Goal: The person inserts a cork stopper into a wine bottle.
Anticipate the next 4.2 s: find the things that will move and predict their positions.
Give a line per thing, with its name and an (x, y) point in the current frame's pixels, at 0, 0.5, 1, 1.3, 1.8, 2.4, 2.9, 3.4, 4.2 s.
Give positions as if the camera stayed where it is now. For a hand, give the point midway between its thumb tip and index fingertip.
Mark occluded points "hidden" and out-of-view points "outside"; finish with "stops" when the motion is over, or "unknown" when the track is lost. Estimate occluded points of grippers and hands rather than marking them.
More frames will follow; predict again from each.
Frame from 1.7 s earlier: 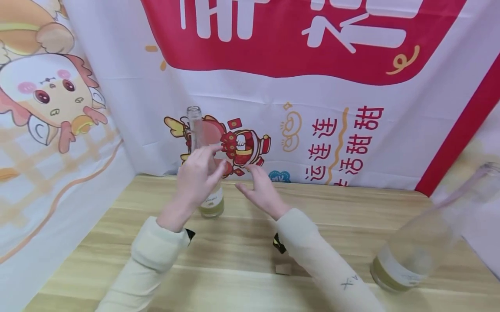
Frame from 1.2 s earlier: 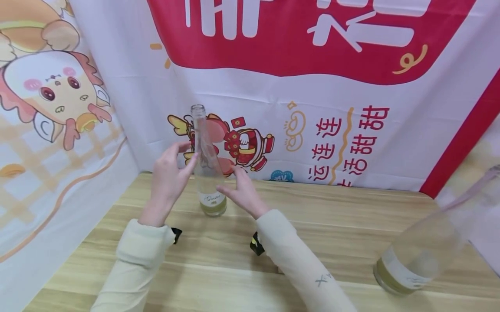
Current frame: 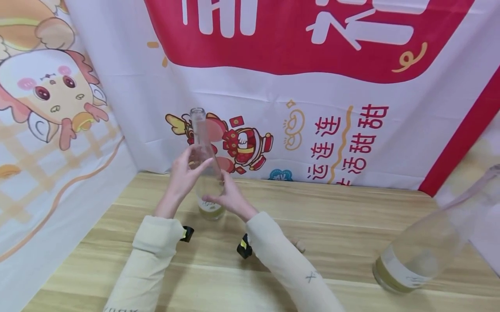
clear glass wine bottle: (207, 170) (212, 178) (225, 197) (233, 213) (242, 229) (242, 234) stops
cork stopper: (284, 270) (284, 270) (284, 270) (284, 270) hidden hidden hidden (283, 269) (284, 233)
left hand: (205, 153) (208, 163) (225, 184) (234, 198) (243, 215) (243, 219) (248, 220) stops
right hand: (206, 182) (211, 193) (225, 214) (232, 229) (238, 243) (241, 248) (268, 255) (280, 270) (278, 234)

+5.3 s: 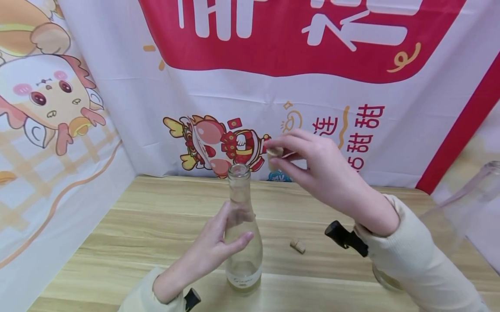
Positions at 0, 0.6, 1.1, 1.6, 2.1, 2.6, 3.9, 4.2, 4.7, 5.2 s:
clear glass wine bottle: (242, 236) (243, 236) (242, 236) (243, 236) (242, 236) (244, 236) (243, 236) (244, 236) (237, 230) (213, 190)
cork stopper: (275, 151) (242, 153) (238, 160) (236, 165) (236, 164) (238, 165) (238, 165) (239, 164) (229, 161) (197, 117)
left hand: (248, 220) (248, 221) (248, 221) (248, 221) (247, 221) (249, 220) (248, 220) (248, 220) (241, 213) (215, 177)
right hand: (263, 161) (233, 149) unknown

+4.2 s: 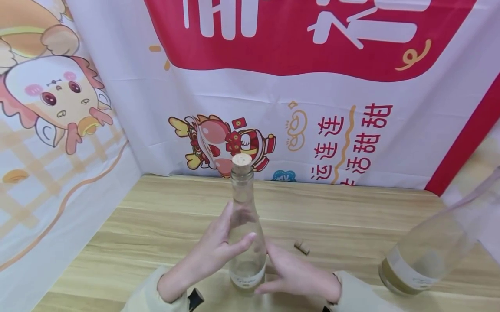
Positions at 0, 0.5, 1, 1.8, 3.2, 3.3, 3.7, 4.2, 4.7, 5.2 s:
clear glass wine bottle: (247, 236) (240, 229) (216, 189) (207, 163) stops
cork stopper: (242, 164) (233, 160) (201, 117) (193, 95) (193, 104) stops
left hand: (251, 220) (244, 213) (219, 176) (205, 142) (198, 177) (198, 190) (210, 216) (243, 222) (281, 225) (321, 238)
right hand: (247, 262) (239, 259) (219, 225) (208, 191) (230, 208) (234, 212) (249, 232) (274, 248) (306, 253) (350, 245)

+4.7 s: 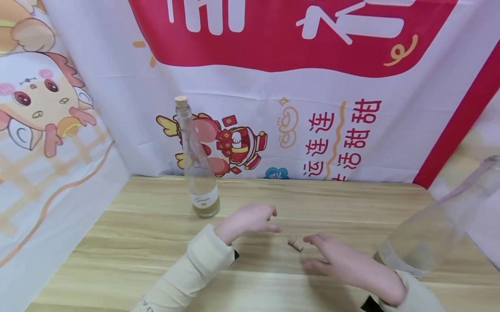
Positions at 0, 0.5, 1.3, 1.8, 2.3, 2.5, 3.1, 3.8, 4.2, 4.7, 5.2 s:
clear glass wine bottle: (428, 231) (428, 231) (428, 231) (429, 229) (428, 230) (422, 233) (376, 224) (307, 229) (286, 235) stops
left hand: (275, 223) (314, 235) (379, 235) (402, 246) (406, 251) (400, 253) (354, 251) (297, 255) (278, 256) (279, 253) (282, 246)
right hand: (300, 251) (342, 241) (463, 205) (434, 209) (426, 210) (419, 210) (367, 206) (295, 214) (272, 217) (269, 217) (283, 211)

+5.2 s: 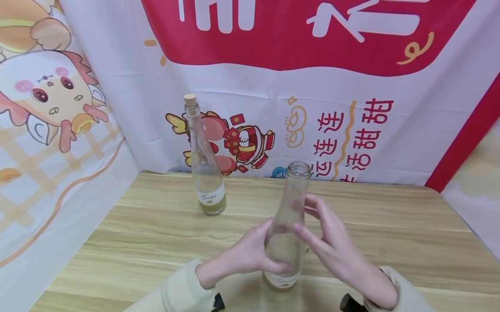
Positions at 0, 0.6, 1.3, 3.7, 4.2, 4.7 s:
right hand: (289, 211) (295, 219) unknown

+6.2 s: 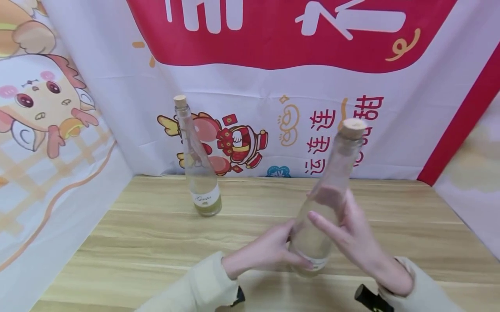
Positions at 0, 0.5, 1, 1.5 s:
clear glass wine bottle: (323, 211) (410, 192) (463, 206) (497, 227)
cork stopper: (353, 132) (492, 97) hidden hidden
left hand: (310, 246) (371, 228) (420, 228) (449, 247)
right hand: (310, 200) (390, 180) (457, 178) (496, 196)

